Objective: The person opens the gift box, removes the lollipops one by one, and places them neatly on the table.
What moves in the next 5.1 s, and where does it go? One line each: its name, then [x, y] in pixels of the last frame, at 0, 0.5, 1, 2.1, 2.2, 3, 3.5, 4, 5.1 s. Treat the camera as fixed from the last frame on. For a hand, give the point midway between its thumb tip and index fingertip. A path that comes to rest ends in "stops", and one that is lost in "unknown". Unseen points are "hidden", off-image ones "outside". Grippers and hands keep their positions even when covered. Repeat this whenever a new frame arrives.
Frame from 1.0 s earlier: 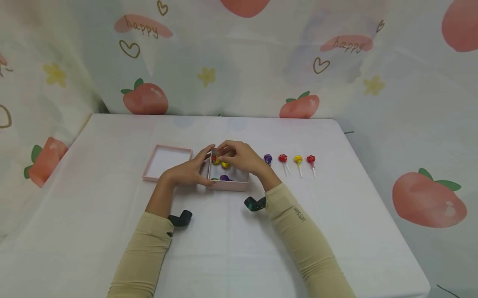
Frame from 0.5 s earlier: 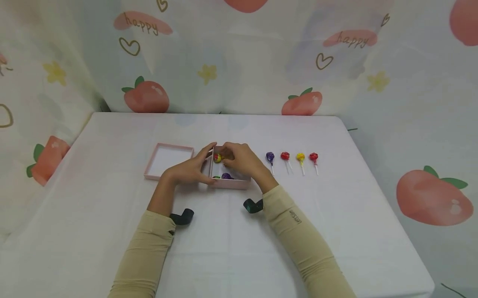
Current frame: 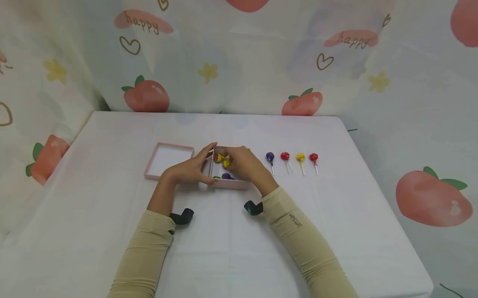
yellow lollipop: [226, 164] [223, 166] [220, 163] [240, 153] [244, 154] [268, 166] [278, 178] [277, 183] [277, 185]
right hand: [233, 162] [229, 168] [228, 164] [246, 152] [250, 152] [275, 165] [284, 177] [284, 182] [284, 184]

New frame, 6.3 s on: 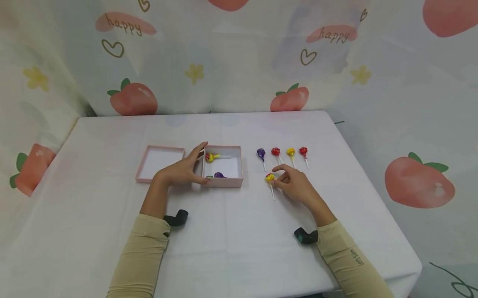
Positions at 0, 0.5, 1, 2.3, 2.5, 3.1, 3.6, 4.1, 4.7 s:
right hand: [280, 177] [278, 167] [262, 162] [220, 160] [220, 159] [220, 160] [218, 161] [218, 161] [218, 154]

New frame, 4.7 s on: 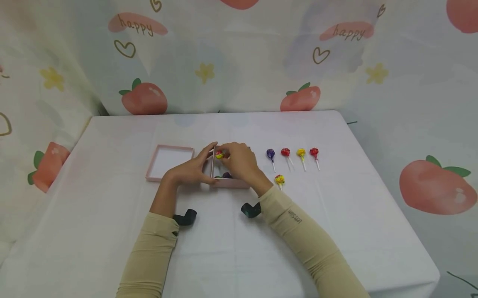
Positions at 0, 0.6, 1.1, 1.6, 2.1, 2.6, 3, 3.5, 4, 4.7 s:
yellow and red lollipop: [220, 156] [227, 154] [239, 152] [254, 151] [273, 154] [286, 162] [291, 168] [294, 173] [294, 176] [295, 179]
right hand: [227, 154] [235, 154] [247, 151] [261, 150] [281, 153] [293, 161] [299, 167] [302, 171] [301, 174] [302, 178]

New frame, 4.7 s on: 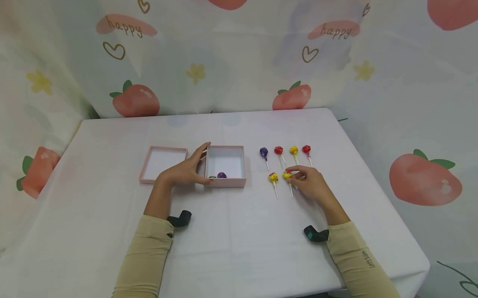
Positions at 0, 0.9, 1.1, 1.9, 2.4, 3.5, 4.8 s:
right hand: [295, 175] [298, 172] [298, 174] [296, 176] [296, 174] [266, 155] [228, 161]

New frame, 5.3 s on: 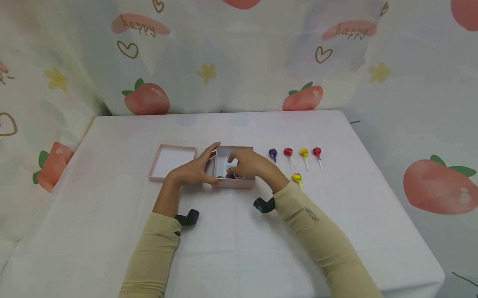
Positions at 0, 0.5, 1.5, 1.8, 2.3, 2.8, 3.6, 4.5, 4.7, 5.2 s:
purple lollipop: [230, 176] [228, 175] [225, 159] [228, 154] [242, 151] [262, 153] [290, 154] [313, 169] [315, 172] [313, 177]
right hand: [237, 167] [236, 176] [233, 160] [235, 155] [248, 151] [269, 154] [298, 155] [318, 169] [321, 173] [319, 177]

